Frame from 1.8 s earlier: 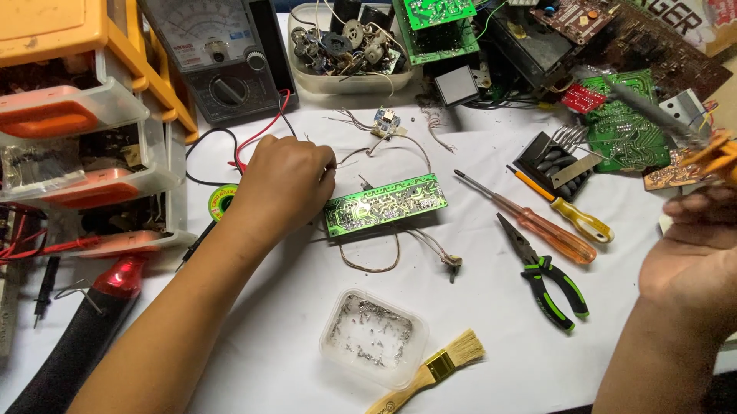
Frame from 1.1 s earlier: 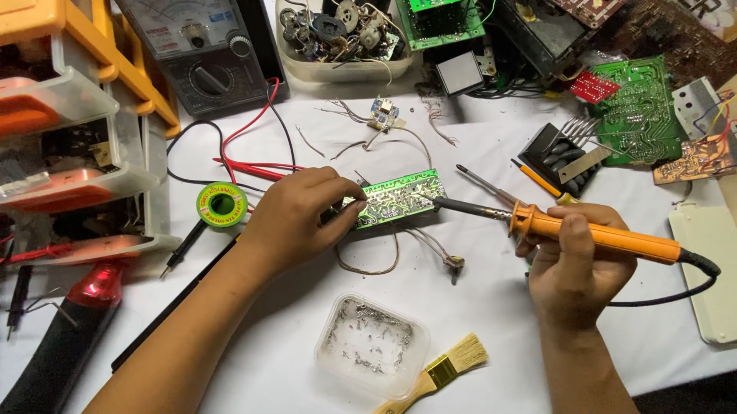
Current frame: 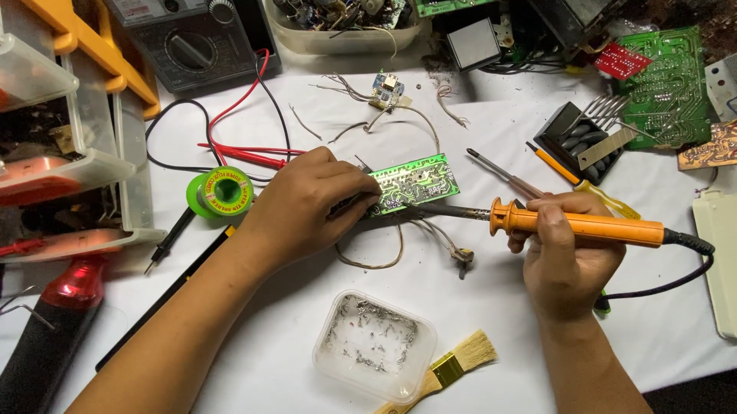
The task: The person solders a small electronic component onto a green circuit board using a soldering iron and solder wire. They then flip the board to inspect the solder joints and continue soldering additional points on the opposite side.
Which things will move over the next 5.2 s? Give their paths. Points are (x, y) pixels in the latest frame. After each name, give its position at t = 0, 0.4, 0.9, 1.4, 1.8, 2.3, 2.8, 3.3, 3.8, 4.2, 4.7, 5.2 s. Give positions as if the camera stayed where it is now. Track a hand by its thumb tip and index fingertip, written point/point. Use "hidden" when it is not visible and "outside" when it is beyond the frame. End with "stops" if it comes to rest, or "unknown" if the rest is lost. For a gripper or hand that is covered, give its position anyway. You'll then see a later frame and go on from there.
left hand: (372, 197)/(375, 193) (374, 196)/(374, 193) (373, 197)/(373, 194) (373, 198)/(374, 193) (373, 198)/(375, 193) (376, 198)/(375, 193) (363, 188)/(364, 184) (359, 183)/(361, 181) (360, 184)/(361, 181) (359, 184)/(361, 181) (358, 188)/(360, 185) (364, 199)/(366, 196)

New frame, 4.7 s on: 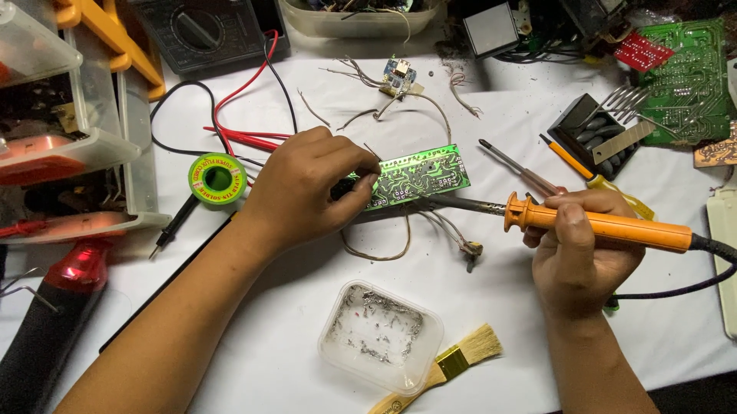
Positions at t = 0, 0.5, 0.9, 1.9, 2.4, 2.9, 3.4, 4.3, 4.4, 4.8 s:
orange soldering iron: (555, 220) (545, 223) stops
left hand: (368, 177)/(370, 174) (374, 188)/(377, 186) (378, 191)/(380, 187) (382, 190)/(384, 184) (375, 183)/(375, 180) (374, 181)/(374, 178) (374, 182)/(374, 179) (381, 191)/(381, 185) stops
right hand: (569, 208)/(554, 209) (558, 213)/(545, 212) stops

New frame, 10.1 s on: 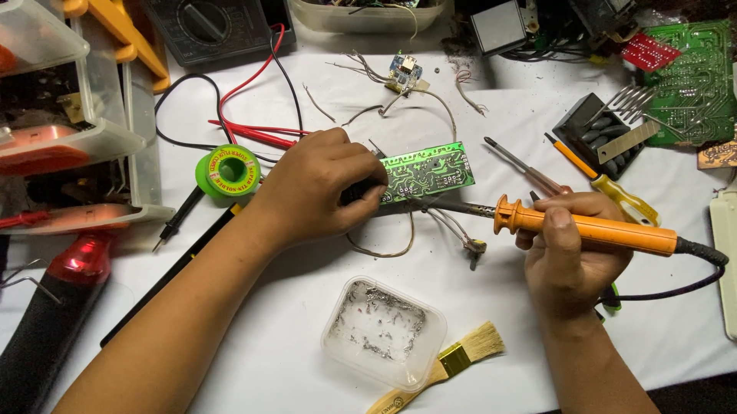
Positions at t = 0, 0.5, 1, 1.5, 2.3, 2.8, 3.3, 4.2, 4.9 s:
orange soldering iron: (546, 223) (541, 224) (540, 223) (540, 222) (540, 222) (573, 222) (629, 215) (699, 222) outside
green spool of solder wire: (229, 171) (232, 171) (232, 172) (233, 172) (226, 172) (213, 174) stops
left hand: (378, 188)/(379, 183) (383, 190)/(383, 187) (384, 192)/(384, 188) (384, 190)/(385, 186) (377, 176)/(378, 173) (358, 143)/(358, 147) (338, 134)/(349, 126) (320, 186)/(331, 184) (301, 188)/(322, 184)
right hand: (557, 213)/(545, 211) (555, 213)/(542, 212) (554, 211)/(541, 212) (553, 212)/(541, 211) (554, 213)/(541, 210) (597, 214)/(581, 212) (658, 209)/(632, 206) (702, 197)/(663, 188) outside

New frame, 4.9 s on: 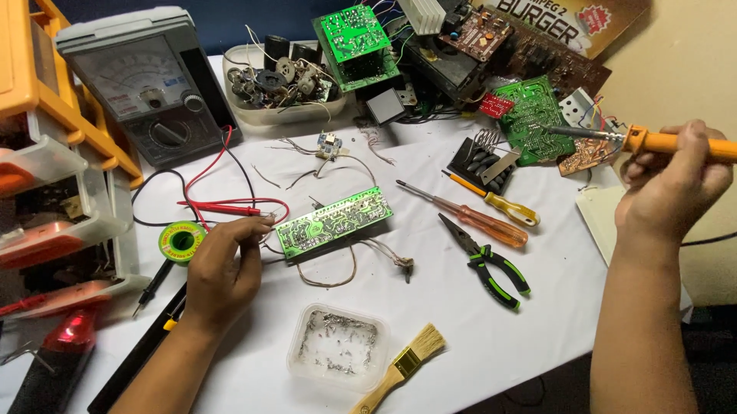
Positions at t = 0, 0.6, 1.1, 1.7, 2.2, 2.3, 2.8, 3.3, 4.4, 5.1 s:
orange soldering iron: (662, 143) (598, 127) (564, 139) (559, 146) stops
long green circuit board: (334, 222) (334, 222) (334, 222) (334, 222) (323, 227) (326, 226) (343, 195) (389, 197) (439, 161) (415, 167)
left hand: (252, 236)/(266, 230) (256, 238)/(263, 225) (255, 241)/(261, 225) (255, 240)/(260, 221) (259, 240)/(261, 215) (257, 240)/(260, 214) (256, 240)/(253, 208) (277, 251)/(281, 237) (287, 256)/(292, 244) (281, 254)/(291, 240)
right hand: (692, 128)/(671, 142) (609, 108)/(600, 118) (574, 125)/(573, 132) (587, 182)/(581, 198) (341, 249)/(323, 202) (337, 252)/(317, 205) (349, 220)/(342, 180) (386, 205)/(381, 172) (436, 170)/(434, 144) (414, 183)/(420, 149)

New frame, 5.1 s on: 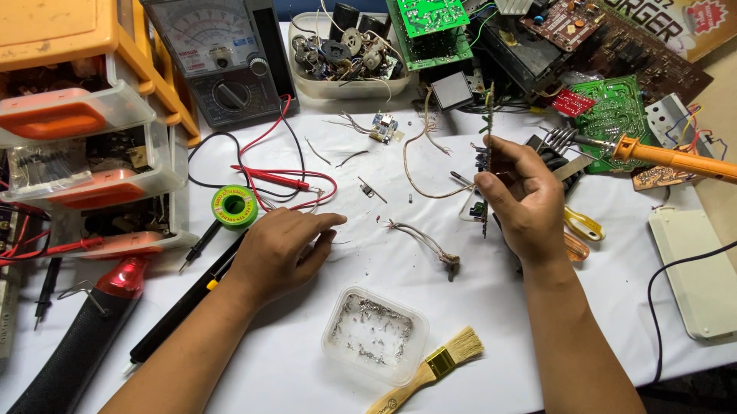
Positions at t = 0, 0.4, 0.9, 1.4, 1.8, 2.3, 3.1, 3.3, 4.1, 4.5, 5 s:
long green circuit board: (487, 159) (457, 168) (406, 216) (401, 219) stops
short multi-strand wire piece: (431, 137) (431, 137) (431, 137) (431, 137) (431, 137) (432, 135) (373, 228) (383, 228) (384, 220) (379, 224) (379, 228)
left hand: (329, 232)/(341, 220) (329, 232)/(341, 219) (330, 232)/(341, 221) (330, 233)/(341, 220) (329, 233)/(341, 220) (328, 234)/(339, 221) (320, 189)/(364, 204) (373, 228)/(382, 221) (371, 227)/(373, 215) (372, 227)/(376, 217) (372, 233)/(379, 221)
right hand: (481, 176)/(490, 140) (446, 193)/(459, 150) (401, 237)/(406, 188) (507, 164)/(502, 146) (466, 179)/(463, 171) (448, 146)/(446, 144) (390, 222)/(391, 227) (380, 236)/(382, 239) (394, 221)/(389, 208) (385, 225)/(384, 220) (383, 228)/(383, 225)

